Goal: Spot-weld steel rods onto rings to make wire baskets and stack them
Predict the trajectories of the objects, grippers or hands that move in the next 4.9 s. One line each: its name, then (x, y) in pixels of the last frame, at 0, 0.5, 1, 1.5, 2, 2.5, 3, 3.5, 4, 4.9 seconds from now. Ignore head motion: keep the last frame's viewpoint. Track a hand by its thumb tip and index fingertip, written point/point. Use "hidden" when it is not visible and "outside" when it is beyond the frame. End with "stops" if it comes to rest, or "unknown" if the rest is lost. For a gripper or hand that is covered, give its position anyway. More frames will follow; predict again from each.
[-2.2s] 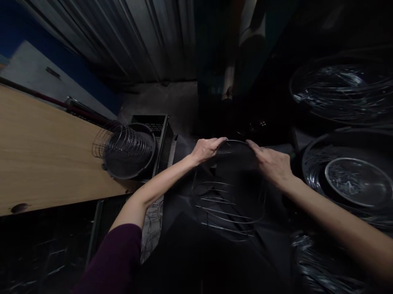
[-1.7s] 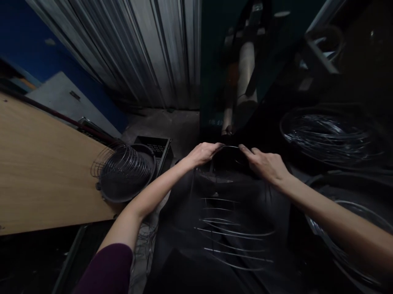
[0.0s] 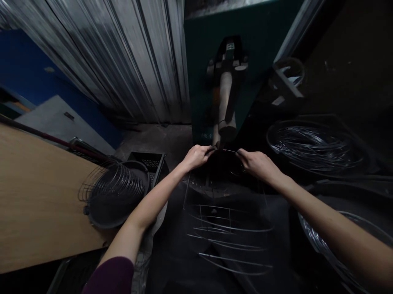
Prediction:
round wire basket with arched handle: (227, 219) (223, 220) (204, 213) (211, 181) (200, 175) (201, 171) (203, 163) (203, 163) (203, 164) (198, 174)
left hand: (214, 152)/(216, 151) (192, 165)/(195, 166) (176, 201)/(181, 200) (189, 168)/(191, 165) (178, 166)/(182, 167) (180, 161)/(184, 165) (183, 155)/(188, 158) (184, 152)/(189, 156) (185, 149)/(185, 159) (190, 168)/(190, 166)
right hand: (238, 156)/(239, 158) (248, 169)/(244, 171) (300, 207)/(288, 196) (335, 227)/(355, 247) (279, 193)/(281, 191) (225, 166)/(228, 169) (225, 160)/(227, 161) (222, 157)/(228, 159) (222, 154)/(227, 156) (217, 169)/(218, 171)

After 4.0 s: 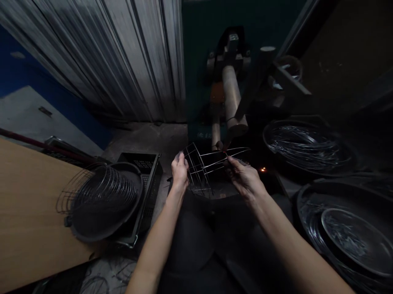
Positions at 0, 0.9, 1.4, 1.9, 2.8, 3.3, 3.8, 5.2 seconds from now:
round wire basket with arched handle: (204, 167) (200, 179) (208, 191) (223, 191) (217, 183) (215, 182) (205, 173) (202, 171)
left hand: (184, 150)/(184, 161) (190, 172)/(189, 169) (174, 181)/(187, 185) (193, 179)/(194, 182) (202, 175)/(201, 178) (195, 170)/(194, 173) (186, 165)/(188, 167) (181, 158)/(186, 160)
right hand: (226, 156)/(231, 158) (224, 174)/(223, 176) (222, 215)/(218, 213) (364, 228)/(333, 217) (251, 186)/(246, 185) (357, 224)/(389, 254) (326, 204)/(328, 213) (226, 155)/(230, 158)

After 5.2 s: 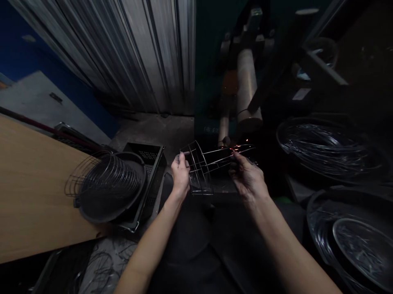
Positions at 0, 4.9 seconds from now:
round wire basket with arched handle: (204, 166) (247, 209)
left hand: (182, 150)/(188, 153) (284, 218)/(284, 226)
right hand: (232, 150)/(236, 154) (301, 184)/(292, 190)

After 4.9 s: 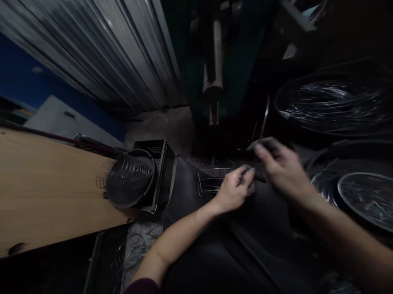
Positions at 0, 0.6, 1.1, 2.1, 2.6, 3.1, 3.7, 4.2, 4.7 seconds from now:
round wire basket with arched handle: (230, 173) (225, 160) (220, 144) (214, 133) (217, 141) (217, 141) (215, 143) (215, 141) (214, 139)
curved steel rod: hidden hidden hidden hidden (346, 215) (299, 170) (238, 110) (219, 118) (218, 116)
left hand: (255, 172)/(263, 181) (216, 168)/(204, 143) (213, 147)/(197, 123) unknown
right hand: (262, 139)/(261, 148) (216, 126)/(221, 128) (208, 109)/(218, 112) (223, 102)/(225, 104) (351, 222)/(355, 223) unknown

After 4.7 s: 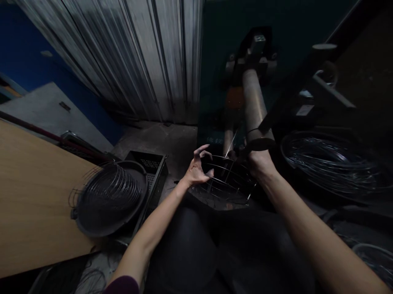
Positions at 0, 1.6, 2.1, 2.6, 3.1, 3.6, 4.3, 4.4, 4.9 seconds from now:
round wire basket with arched handle: (230, 177) (235, 181) (236, 180) (240, 182) (270, 275) (239, 248) (231, 246) (232, 244) (236, 234)
curved steel rod: (241, 155) hidden (254, 159) (265, 163) (290, 223) (241, 195) (256, 207) (253, 206) (251, 197)
left hand: (214, 171)/(207, 146) (218, 173)/(217, 144) (221, 172)/(221, 142) (228, 192)/(235, 165) (243, 233)/(236, 180) (265, 214)/(266, 206) (265, 203)/(259, 207) (247, 221)/(243, 208) (224, 251)/(224, 212)

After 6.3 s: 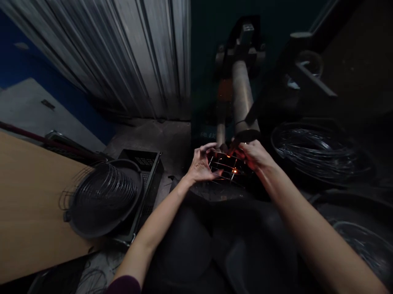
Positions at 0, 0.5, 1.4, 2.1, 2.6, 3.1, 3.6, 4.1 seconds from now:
round wire basket with arched handle: (229, 167) (227, 170) (223, 167) (231, 223) (229, 230) (236, 253) outside (232, 286)
curved steel rod: hidden hidden hidden (246, 192) (230, 193) (256, 215) (251, 225) (239, 199)
left hand: (223, 172)/(214, 146) (218, 169)/(205, 146) (215, 166)/(201, 140) (247, 221)/(248, 217) (228, 221)/(227, 221) (236, 247)/(237, 250) (223, 220)/(223, 216) (221, 205)/(229, 196)
right hand: (229, 140)/(238, 142) (230, 138)/(240, 140) (225, 138)/(234, 139) (234, 227)/(230, 222) (217, 232)/(213, 228) (276, 214)/(259, 198) (278, 262)/(276, 256) (259, 219)/(248, 200)

